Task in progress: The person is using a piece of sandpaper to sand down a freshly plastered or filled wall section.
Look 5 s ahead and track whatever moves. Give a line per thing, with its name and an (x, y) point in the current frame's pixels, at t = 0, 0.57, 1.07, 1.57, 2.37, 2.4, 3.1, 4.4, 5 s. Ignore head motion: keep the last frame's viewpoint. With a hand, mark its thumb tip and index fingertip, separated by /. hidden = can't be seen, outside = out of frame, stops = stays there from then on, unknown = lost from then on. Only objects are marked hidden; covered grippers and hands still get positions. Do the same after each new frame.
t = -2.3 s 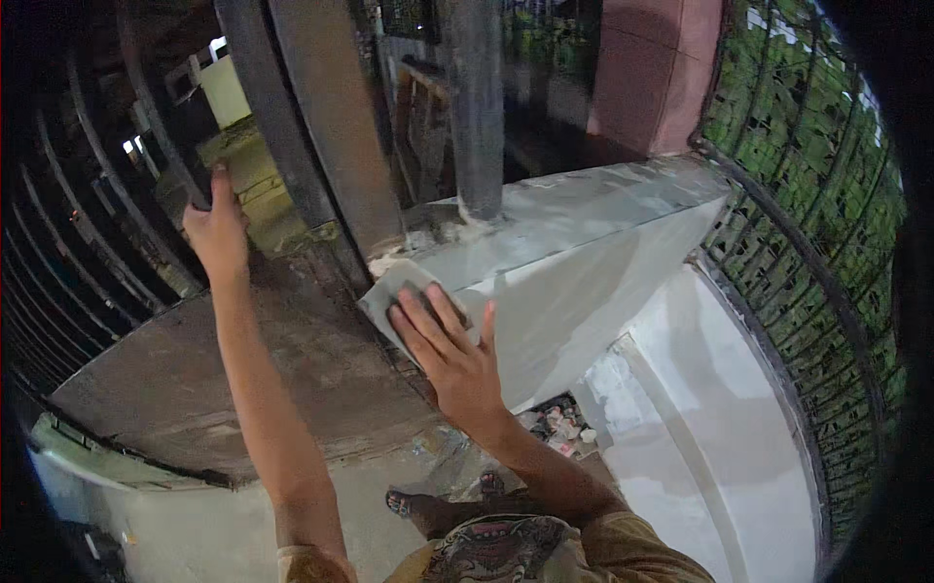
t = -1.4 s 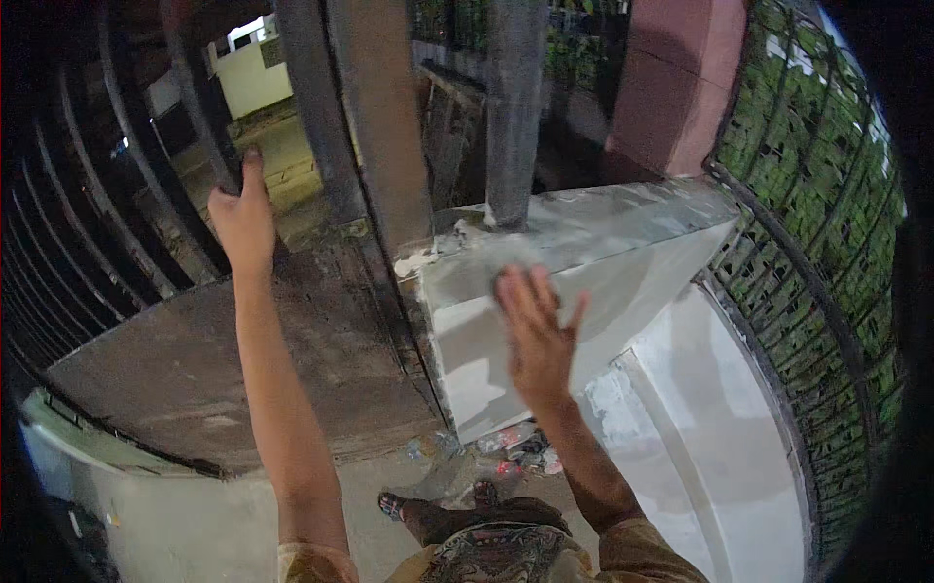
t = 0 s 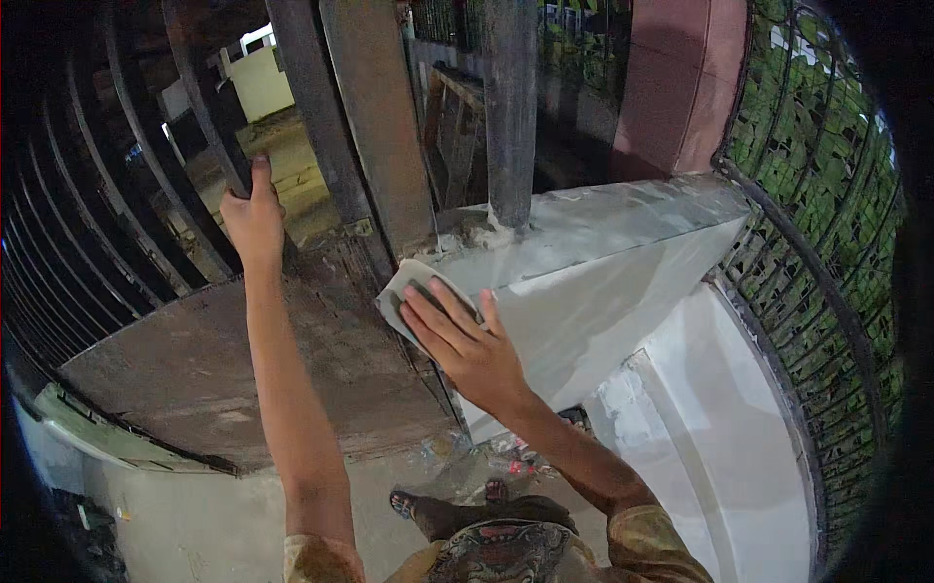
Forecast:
folded grey sandpaper: (422, 303) (432, 299) (460, 308) (441, 318) (508, 287) (495, 293) (557, 298) (518, 293) (599, 259)
left hand: (262, 157)/(262, 186) (264, 158)/(257, 188) (259, 159)/(257, 181) (253, 156)/(252, 184) (233, 155)/(231, 155) (232, 155)/(231, 154) (248, 159)/(252, 175) (252, 158)/(250, 188) (256, 156)/(260, 194)
right hand: (440, 343)/(414, 311) (451, 344)/(424, 309) (475, 344)/(456, 308) (465, 356)/(435, 321) (489, 326)/(507, 278) (475, 336)/(487, 287) (532, 333)/(544, 296) (527, 321)/(529, 280) (572, 294)/(575, 256)

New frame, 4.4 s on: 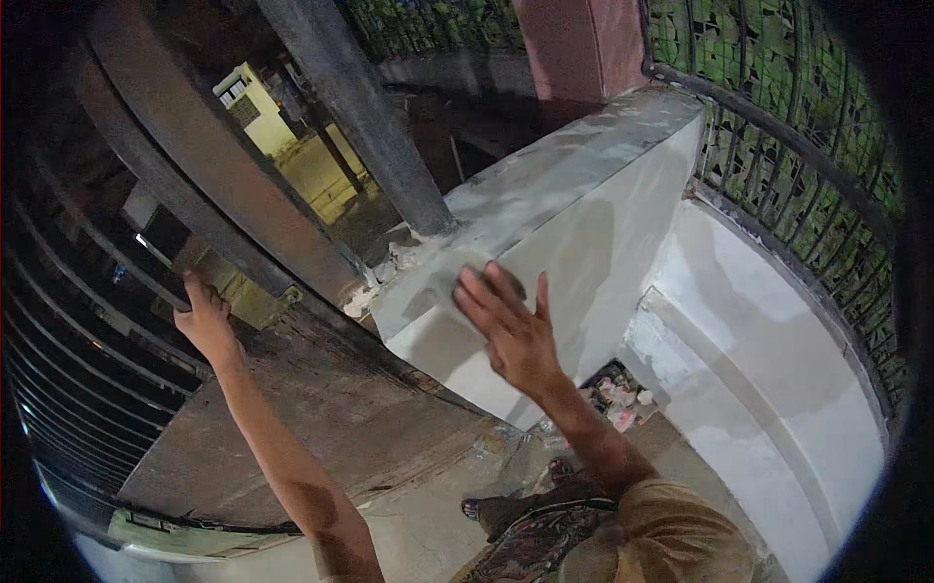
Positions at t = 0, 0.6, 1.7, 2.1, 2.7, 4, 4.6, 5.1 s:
folded grey sandpaper: (473, 290) (542, 224) (541, 226) (527, 252) (540, 227) (529, 254) (553, 223) (558, 234)
left hand: (190, 265)/(200, 290) (194, 261)/(212, 291) (192, 260)/(216, 283) (191, 257)/(217, 284) (167, 278)/(210, 279) (162, 285)/(203, 278) stops
right hand: (494, 313)/(477, 273) (528, 271)/(515, 231) (539, 272)/(528, 234) (535, 287)/(521, 250) (539, 277)/(521, 241) (539, 285)/(523, 247) (538, 280)/(517, 245) (576, 253)/(558, 221)

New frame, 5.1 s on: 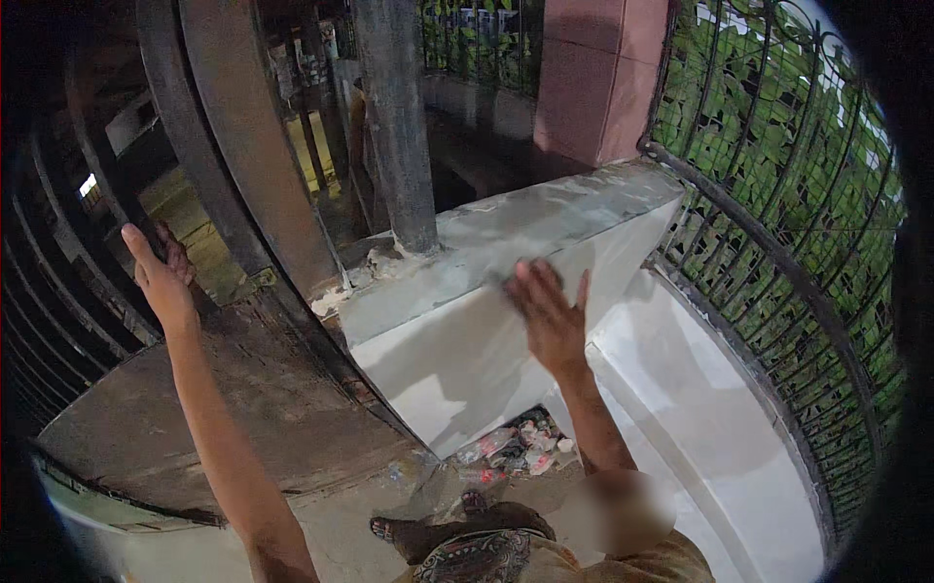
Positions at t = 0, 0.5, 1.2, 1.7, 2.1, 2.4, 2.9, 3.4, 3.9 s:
folded grey sandpaper: (528, 280) (548, 261) (600, 229) (555, 389) (570, 420) (553, 413) (454, 448) (202, 530) outside
left hand: (129, 228)/(169, 235) (131, 227)/(171, 235) (130, 227)/(172, 235) (137, 222)/(178, 226) (77, 374)/(95, 286) (125, 452)/(137, 371) outside/(286, 574) (236, 551)/(236, 518) outside
right hand: (540, 301)/(532, 268) (569, 283)/(566, 247) (582, 272)/(578, 234) (594, 409)/(596, 401) (568, 427)/(567, 420) (552, 428)/(553, 421) (463, 465)/(467, 458) (225, 536)/(210, 518) outside/(228, 580)

